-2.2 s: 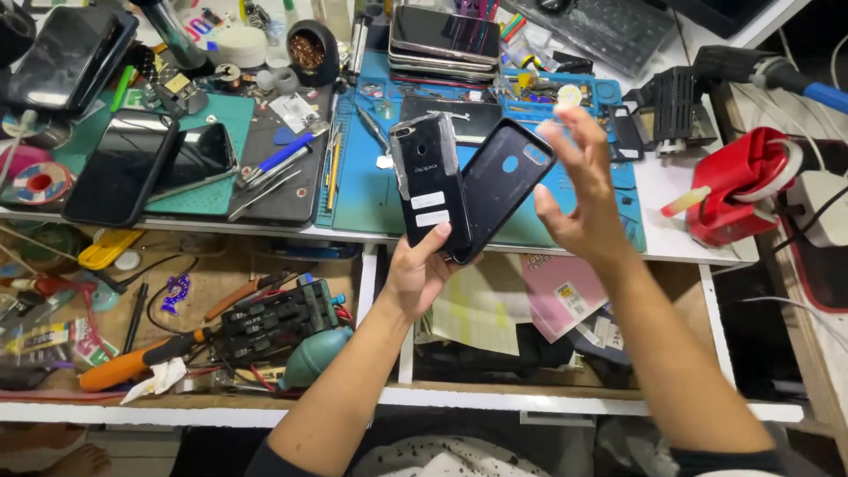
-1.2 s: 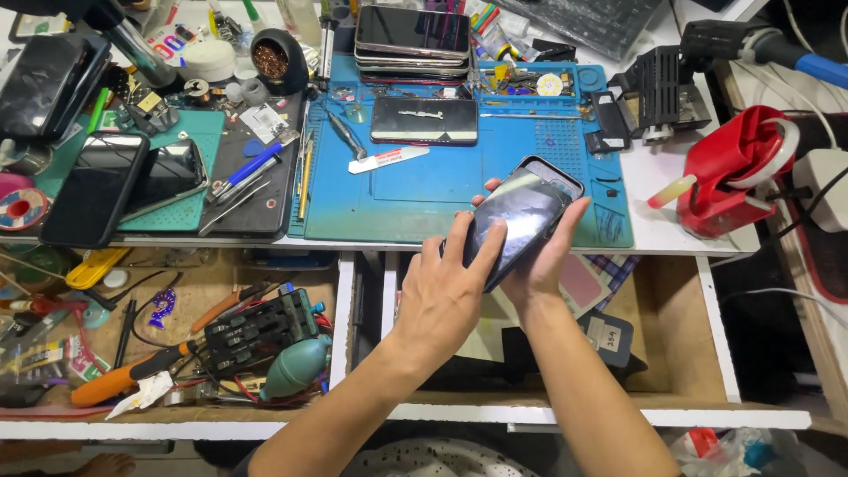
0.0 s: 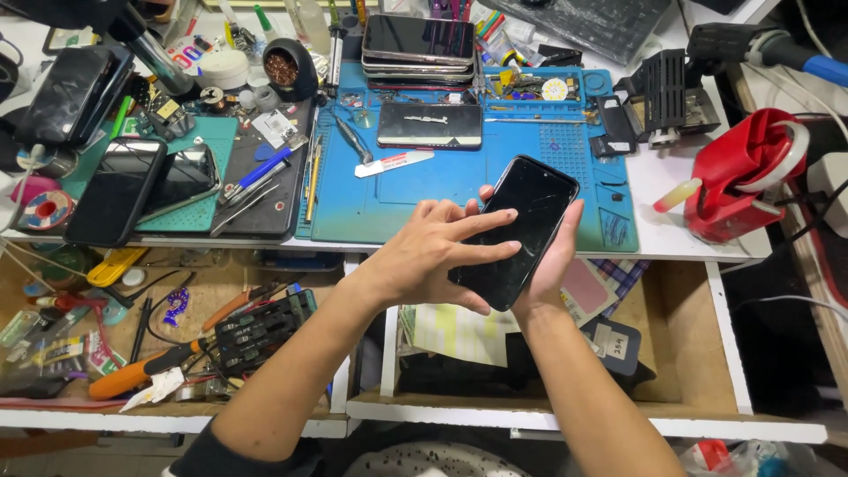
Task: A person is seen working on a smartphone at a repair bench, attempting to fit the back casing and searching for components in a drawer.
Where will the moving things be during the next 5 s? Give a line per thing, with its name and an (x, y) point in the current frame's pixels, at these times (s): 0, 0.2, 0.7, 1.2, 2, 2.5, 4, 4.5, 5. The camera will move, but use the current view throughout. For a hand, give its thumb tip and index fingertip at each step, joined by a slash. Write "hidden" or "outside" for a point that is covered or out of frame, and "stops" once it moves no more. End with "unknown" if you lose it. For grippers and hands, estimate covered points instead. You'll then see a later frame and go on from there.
black smartphone: (517, 231) (514, 226) (505, 232) (514, 235) (512, 231) (491, 249) (511, 247) (513, 228) (510, 231)
brown phone case with black lining: (519, 232) (517, 228) (507, 233) (514, 236) (512, 233) (492, 251) (508, 246) (511, 227) (509, 229)
left hand: (487, 317)/(519, 250) (495, 313)/(518, 229) (457, 247)/(472, 240) (478, 273)/(488, 241) (481, 280)/(477, 248) (488, 191)/(499, 178) (490, 253)/(492, 229) (460, 263)/(471, 243) (457, 267)/(467, 251)
right hand: (580, 200)/(498, 182) (573, 200)/(490, 188) (558, 191)/(528, 163) (544, 196)/(543, 163) (543, 196)/(550, 161) (506, 212)/(512, 169) (567, 202)/(519, 182) (574, 192)/(527, 184) (567, 198)/(529, 190)

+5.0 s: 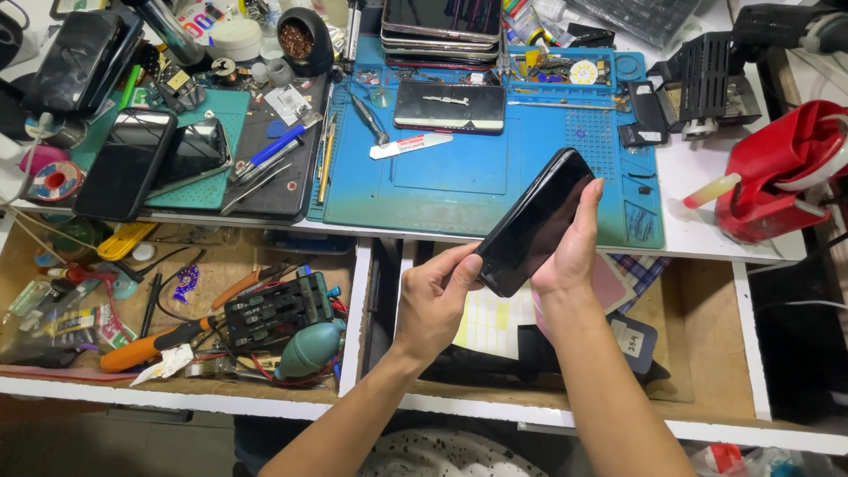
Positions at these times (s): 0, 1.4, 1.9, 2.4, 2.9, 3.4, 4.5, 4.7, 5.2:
black smartphone: (534, 223) (544, 216) (548, 214) (545, 216) (535, 211) (538, 212) (526, 220) (500, 243) (507, 247)
brown phone case with black lining: (533, 221) (543, 215) (548, 216) (545, 217) (535, 211) (537, 211) (523, 219) (510, 238) (544, 225)
left hand: (477, 259)/(488, 242) (476, 264)/(479, 224) (497, 276)/(489, 220) (504, 275)/(496, 218) (474, 253)/(478, 194) (464, 246)/(477, 212) (471, 277)/(495, 222) (473, 257)/(502, 249) (484, 261)/(507, 255)
right hand: (596, 191)/(555, 180) (620, 192)/(581, 179) (623, 195)/(586, 185) (606, 199)/(569, 186) (601, 191)/(572, 178) (609, 194)/(577, 179) (584, 177)/(531, 173) (540, 187)/(511, 162) (560, 184)/(521, 161)

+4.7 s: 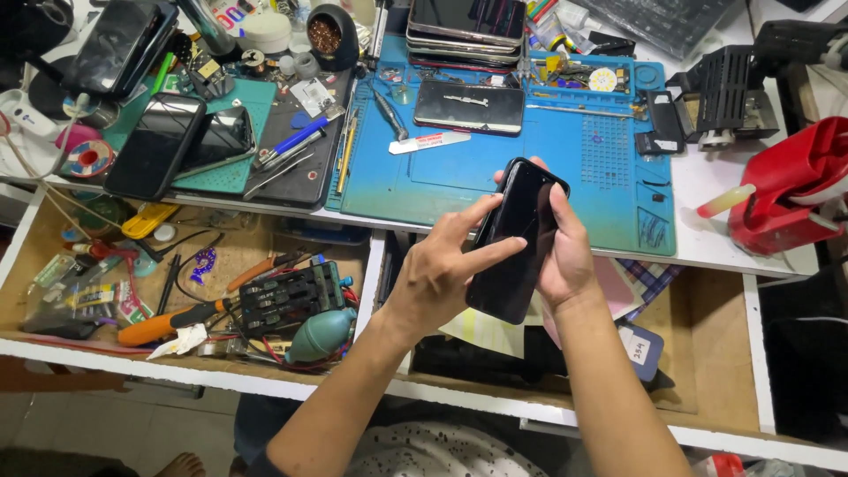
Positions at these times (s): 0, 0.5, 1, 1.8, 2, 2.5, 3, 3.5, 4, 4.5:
black smartphone: (514, 240) (521, 243) (501, 231) (531, 227) (517, 229) (502, 233) (506, 235) (511, 232) (512, 230) (517, 228)
brown phone case with black lining: (523, 236) (559, 223) (541, 238) (567, 219) (557, 219) (546, 229) (551, 228) (551, 236) stops
left hand: (487, 252)/(517, 244) (499, 255)/(521, 250) (474, 235)/(505, 232) (388, 281)/(407, 257) (444, 201)/(455, 194) (482, 175)/(485, 174) (498, 174)/(485, 186) (501, 159)/(494, 171) (503, 155)/(497, 171) (493, 144)/(494, 163)
right hand: (556, 186)/(528, 161) (576, 184)/(538, 160) (533, 197)/(523, 178) (560, 183)/(550, 175) (553, 183)/(543, 169) (532, 200)/(540, 156) (527, 204)/(538, 158) (534, 193)/(538, 166) (537, 190)/(541, 164) (541, 191)/(545, 167)

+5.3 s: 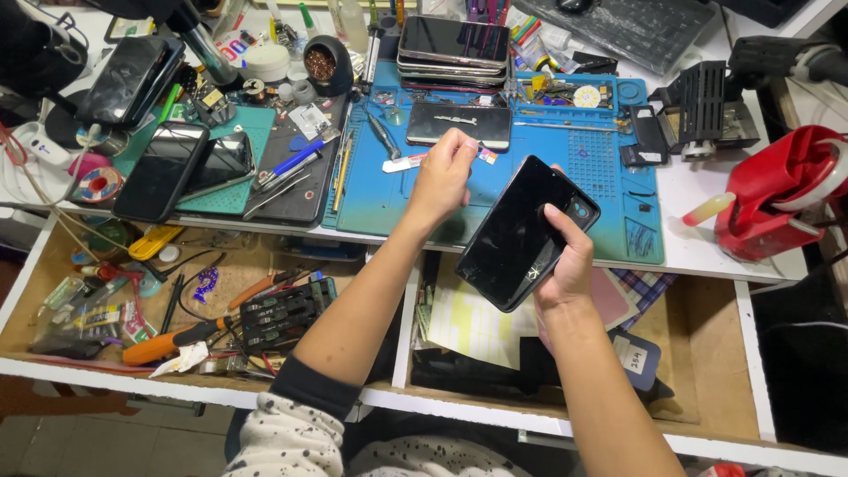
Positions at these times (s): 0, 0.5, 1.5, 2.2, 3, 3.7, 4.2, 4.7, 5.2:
black smartphone: (515, 231) (651, 224) (555, 210) (535, 231) (537, 236) (549, 226) (545, 224) (553, 225) (557, 226)
brown phone case with black lining: (554, 238) (641, 240) (589, 224) (560, 229) (549, 240) (552, 239) (547, 230) (553, 228) (557, 227)
small SIM card tray: (485, 155) (560, 165) hidden (552, 163) stops
left hand: (471, 144)/(477, 160) (556, 146)/(547, 154) (558, 267)/(538, 166) (529, 314)/(503, 194) (516, 299)/(514, 194) (528, 293)/(525, 183) (529, 290)/(521, 190) (546, 262)/(495, 164) (487, 222)/(513, 227)
right hand: (547, 197)/(544, 183) (687, 211)/(680, 172) (586, 183)/(582, 175) (623, 185)/(545, 171) (621, 198)/(559, 170) (627, 196)/(562, 163) (547, 189)/(536, 171) (571, 203)/(568, 184) (576, 213)/(582, 168)

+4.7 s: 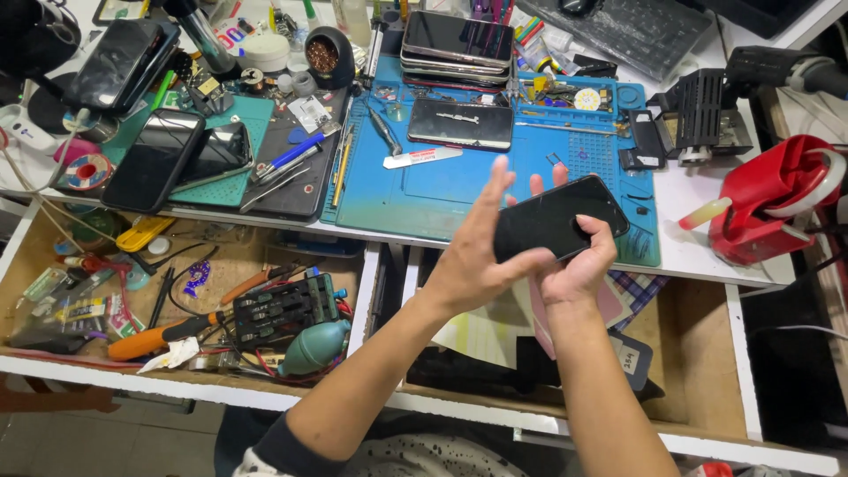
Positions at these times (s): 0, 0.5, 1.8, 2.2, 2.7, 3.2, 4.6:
black smartphone: (559, 221) (561, 222) (504, 200) (541, 203) (497, 212) (505, 208) (546, 208)
brown phone case with black lining: (559, 224) (561, 223) (515, 203) (539, 203) (500, 212) (507, 208) (548, 208)
left hand: (553, 257)/(503, 159) (491, 217)/(517, 223) (498, 253)/(525, 230) (532, 281)/(515, 205) (438, 212)/(472, 200) (435, 212)/(482, 207) (451, 215)/(489, 212)
right hand: (578, 199)/(575, 180) (581, 210)/(587, 165) (549, 218)/(556, 163) (538, 222)/(529, 179) (486, 260)/(510, 182) (496, 250)/(523, 179) (535, 209)/(547, 164)

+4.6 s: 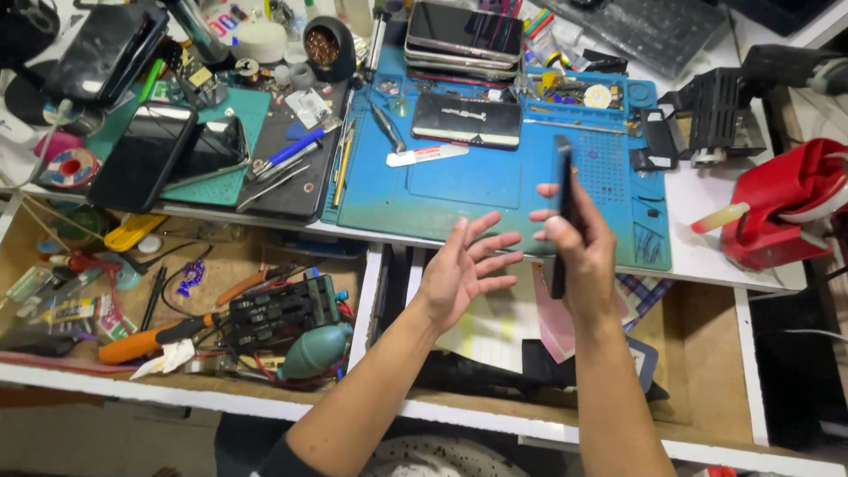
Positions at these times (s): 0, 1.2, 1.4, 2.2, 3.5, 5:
black smartphone: (560, 216) (524, 226) (519, 233) (518, 239) (550, 219) (523, 254)
brown phone case with black lining: (563, 216) (524, 228) (519, 234) (518, 241) (550, 220) (523, 256)
left hand: (459, 219)/(497, 216) (483, 167)/(501, 161) (484, 160)/(496, 183) (511, 160)/(515, 149) (477, 168)/(515, 162) (517, 184)/(521, 187)
right hand: (550, 218)/(562, 170) (567, 206)/(527, 188) (563, 211)/(521, 190) (578, 219)/(502, 212) (604, 210)/(532, 192) (567, 221)/(491, 232)

